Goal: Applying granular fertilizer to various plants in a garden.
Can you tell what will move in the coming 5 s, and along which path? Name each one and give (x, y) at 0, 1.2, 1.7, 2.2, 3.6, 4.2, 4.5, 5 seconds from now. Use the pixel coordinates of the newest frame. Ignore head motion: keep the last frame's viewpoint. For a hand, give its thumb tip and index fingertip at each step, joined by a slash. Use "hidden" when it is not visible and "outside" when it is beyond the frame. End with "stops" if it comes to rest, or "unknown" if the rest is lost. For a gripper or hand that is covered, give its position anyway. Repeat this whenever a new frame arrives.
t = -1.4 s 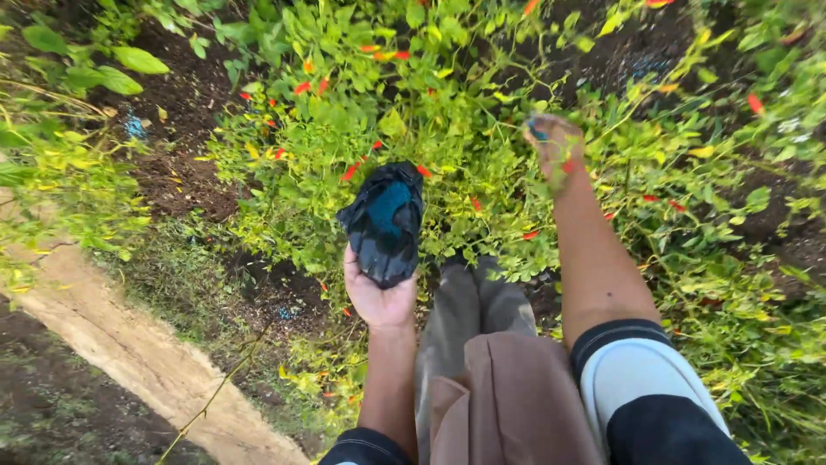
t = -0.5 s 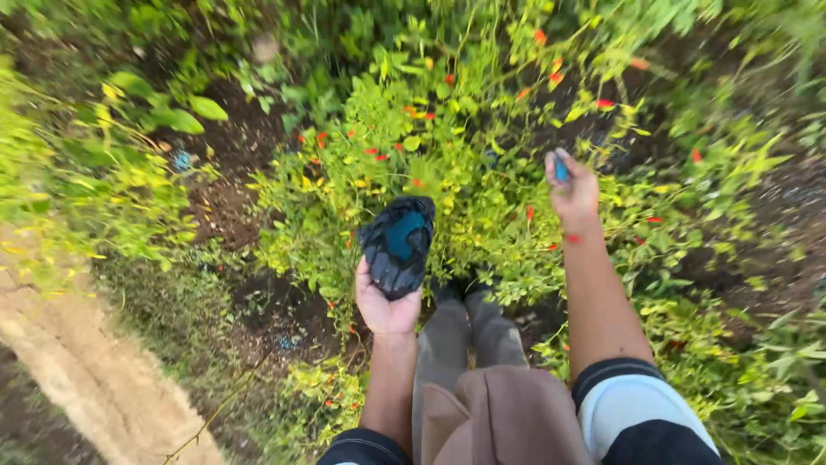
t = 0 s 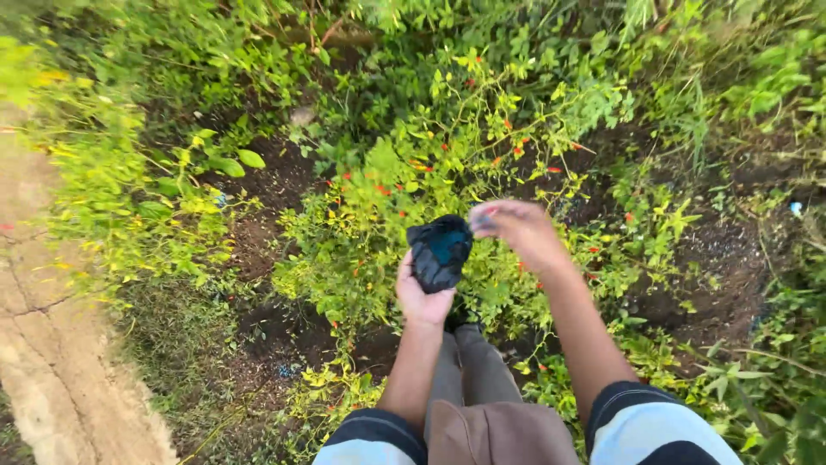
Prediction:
black plastic bag of blue fertilizer: (440, 252) (503, 217) (518, 223) (582, 239) outside outside outside outside
left hand: (411, 250)/(427, 235) (482, 191)/(505, 190) (511, 187)/(533, 194) (582, 201)/(602, 211) outside outside outside outside
right hand: (494, 212)/(480, 209) (531, 236)/(512, 209) (541, 249)/(531, 218) (601, 269)/(599, 231) outside outside outside outside

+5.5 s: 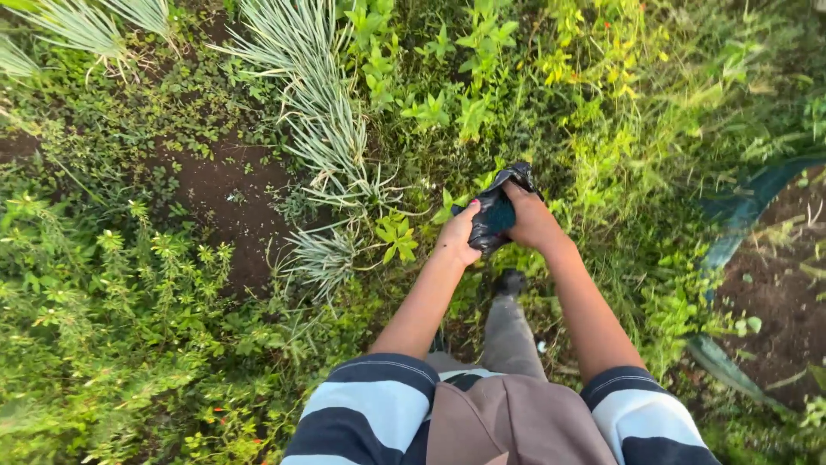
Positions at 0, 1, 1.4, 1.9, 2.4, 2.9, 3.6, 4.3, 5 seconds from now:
black plastic bag of blue fertilizer: (496, 211) (510, 137) (502, 120) (500, 90) (503, 89) (507, 82) (512, 66) outside outside
pinch of blue fertilizer granules: hidden hidden hidden hidden (526, 49) (531, 77) (534, 59) outside outside
left hand: (477, 199)/(484, 204) (490, 130)/(498, 131) (482, 116)/(493, 117) (483, 83)/(496, 82) (485, 85)/(496, 85) (490, 84)/(498, 84) (494, 66)/(501, 69) outside outside
right hand: (502, 228)/(502, 179) (516, 150)/(506, 141) (508, 133)/(497, 128) (508, 78)/(504, 73) (530, 41)/(519, 45) (537, 77)/(537, 74) (543, 49)/(533, 51) outside outside

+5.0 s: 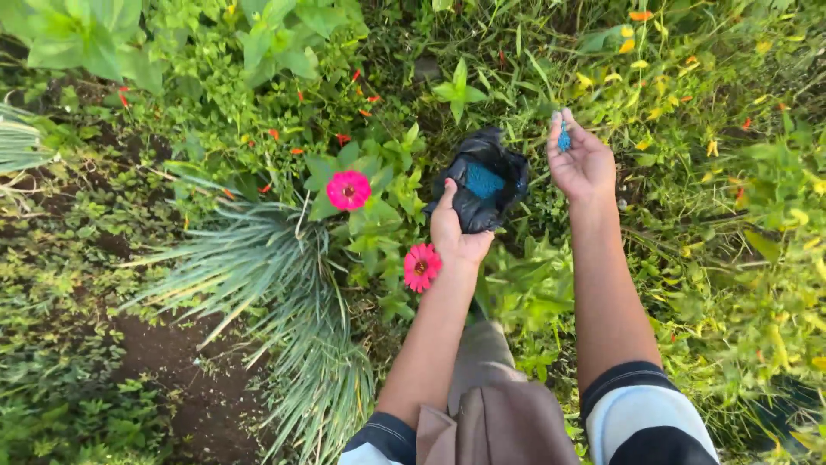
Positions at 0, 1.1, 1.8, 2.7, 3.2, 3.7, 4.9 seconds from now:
black plastic bag of blue fertilizer: (481, 181) (483, 93) (478, 33) outside outside outside outside
left hand: (449, 179)/(466, 171) (450, 97)/(466, 92) (453, 31)/(468, 30) outside outside outside outside
right hand: (579, 124)/(566, 111) (579, 60)/(573, 54) (482, 42)/(471, 33) outside outside outside outside

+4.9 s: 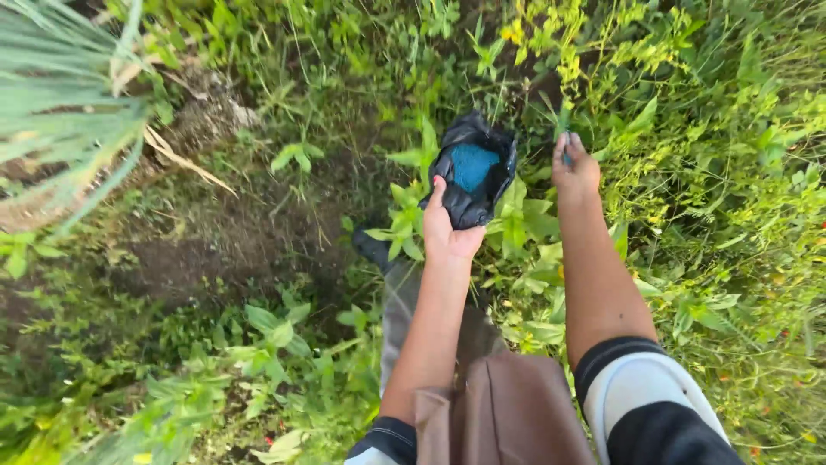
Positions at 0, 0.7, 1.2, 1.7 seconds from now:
black plastic bag of blue fertilizer: (471, 169) (410, 135) (429, 87) (487, 39)
pinch of blue fertilizer granules: (567, 155) (497, 108) (500, 27) outside
left hand: (437, 181)/(453, 180) (377, 139)/(399, 130) (390, 94)/(413, 84) (445, 47)/(469, 35)
right hand: (572, 141)/(574, 129) (510, 91)/(500, 80) (513, 7)/(502, 0) outside

